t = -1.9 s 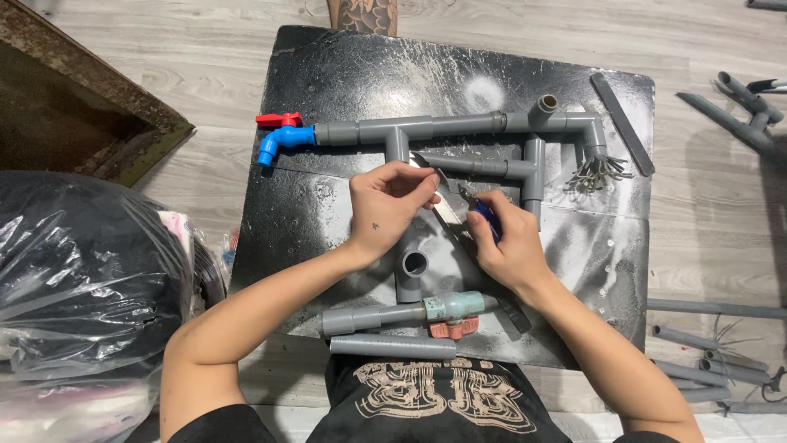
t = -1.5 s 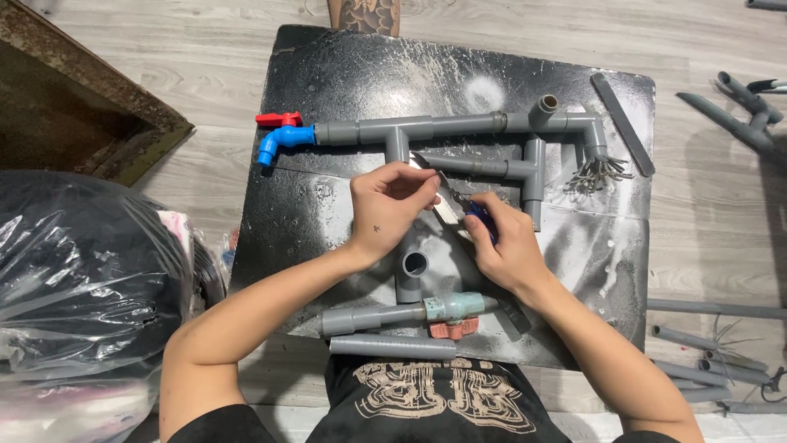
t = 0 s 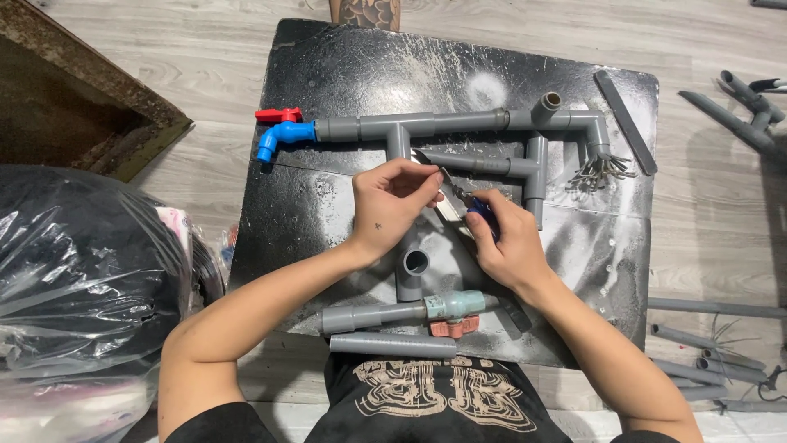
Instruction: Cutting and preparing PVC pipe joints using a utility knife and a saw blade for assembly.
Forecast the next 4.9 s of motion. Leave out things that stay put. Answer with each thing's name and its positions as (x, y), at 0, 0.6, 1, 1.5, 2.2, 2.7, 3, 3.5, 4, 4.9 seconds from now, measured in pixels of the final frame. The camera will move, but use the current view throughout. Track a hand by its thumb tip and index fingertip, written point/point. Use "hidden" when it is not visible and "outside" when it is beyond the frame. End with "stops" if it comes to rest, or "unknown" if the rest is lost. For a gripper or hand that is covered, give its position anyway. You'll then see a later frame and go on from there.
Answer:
small gray PVC piece: (444, 176) (447, 177) (444, 176) (443, 175) (433, 173) (445, 171) (457, 185) (462, 199) stops
blue-handled cutting pliers: (475, 206) (476, 208) (477, 208) (479, 210) (483, 207) (492, 196) (484, 208) (484, 218) stops
left hand: (440, 178)/(441, 169) (442, 178)/(442, 170) (439, 178)/(439, 169) (437, 178)/(438, 168) (427, 174)/(439, 163) (435, 174)/(435, 160) (447, 188)/(444, 187) (457, 208)/(450, 214) (462, 214)/(453, 194) (458, 211)/(462, 199)
right hand: (470, 212)/(468, 203) (470, 213)/(467, 205) (469, 211)/(471, 202) (466, 214)/(470, 202) (473, 206)/(473, 199) (486, 203)/(483, 190) (459, 209)/(466, 192) (470, 206)/(471, 200) (471, 208)/(470, 203) (472, 209)/(479, 184)

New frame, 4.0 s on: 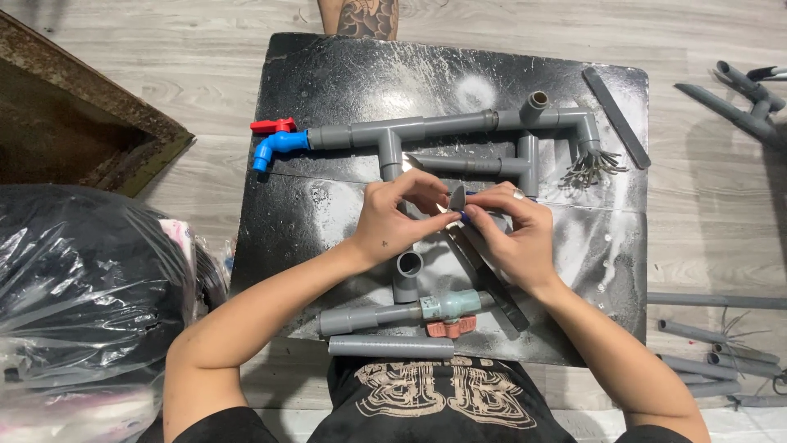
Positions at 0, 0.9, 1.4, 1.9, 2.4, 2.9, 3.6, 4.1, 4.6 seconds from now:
small gray PVC piece: (457, 198) (461, 200) (463, 201) (433, 181) (416, 166) (407, 179) (407, 165) hidden hidden
blue-handled cutting pliers: (469, 215) (470, 218) (468, 215) (466, 205) (485, 207) stops
long steel knife with dark handle: (464, 244) (464, 244) (464, 244) (464, 244) (449, 220) (464, 207) (454, 222) (459, 228) (458, 229)
left hand: (456, 212)/(446, 193) (452, 210)/(455, 198) (459, 216)/(468, 193) (439, 187)/(437, 173) (419, 169)/(419, 158) (414, 177)/(410, 170) (420, 181)/(419, 185) (422, 177)/(413, 188) (425, 177)/(413, 188)
right hand: (465, 207)/(464, 201) (466, 208)/(472, 182) (466, 208)/(476, 197) (465, 203)/(473, 201) (443, 232)/(453, 223) (484, 218)/(482, 210) (461, 234)/(464, 216) (469, 238)/(463, 223) (468, 248)/(461, 228)

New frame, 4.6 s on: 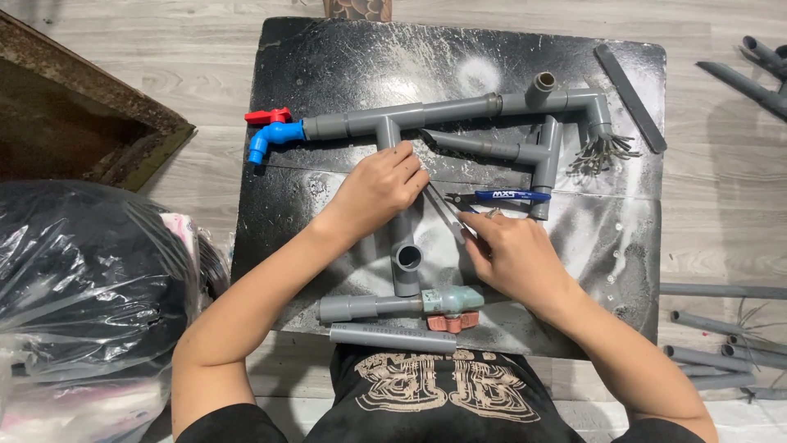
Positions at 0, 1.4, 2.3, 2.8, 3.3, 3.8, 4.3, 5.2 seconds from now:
small gray PVC piece: hidden (420, 153) (421, 145) (417, 137) (423, 147) (438, 167) (445, 171) (440, 160)
blue-handled cutting pliers: (486, 198) (486, 198) (486, 198) (479, 209) (500, 190) (471, 201) (469, 200) (465, 204)
long steel knife with dark handle: (460, 220) (462, 222) (455, 231) stops
left hand: (425, 166)/(414, 178) (426, 170)/(422, 178) (419, 152)/(410, 158) (402, 138)/(419, 119) (421, 155)/(433, 132) (447, 183)/(445, 148) (452, 185)/(451, 153) (447, 181)/(436, 140)
right hand: (471, 239)/(463, 219) (471, 235)/(463, 216) (471, 217)/(467, 196) (497, 232)/(505, 207) (514, 212)/(499, 166) (482, 207)/(481, 176) (477, 206)/(474, 177) (484, 207)/(468, 183)

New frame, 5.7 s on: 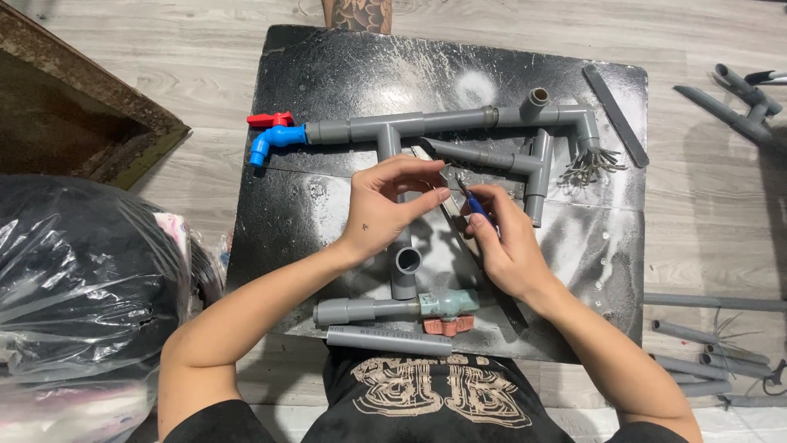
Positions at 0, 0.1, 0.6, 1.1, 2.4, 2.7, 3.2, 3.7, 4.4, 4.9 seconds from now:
left hand: (449, 194)/(443, 161) (452, 196)/(446, 163) (448, 193)/(442, 161) (449, 194)/(442, 163) (446, 189)/(428, 205) (441, 188)/(423, 215) (436, 186)/(423, 213) (436, 184)/(423, 211) stops
right hand: (478, 214)/(467, 191) (472, 216)/(465, 191) (468, 218)/(465, 192) (468, 220)/(463, 194) (459, 218)/(460, 194) (457, 219)/(457, 196) (458, 211)/(458, 196) stops

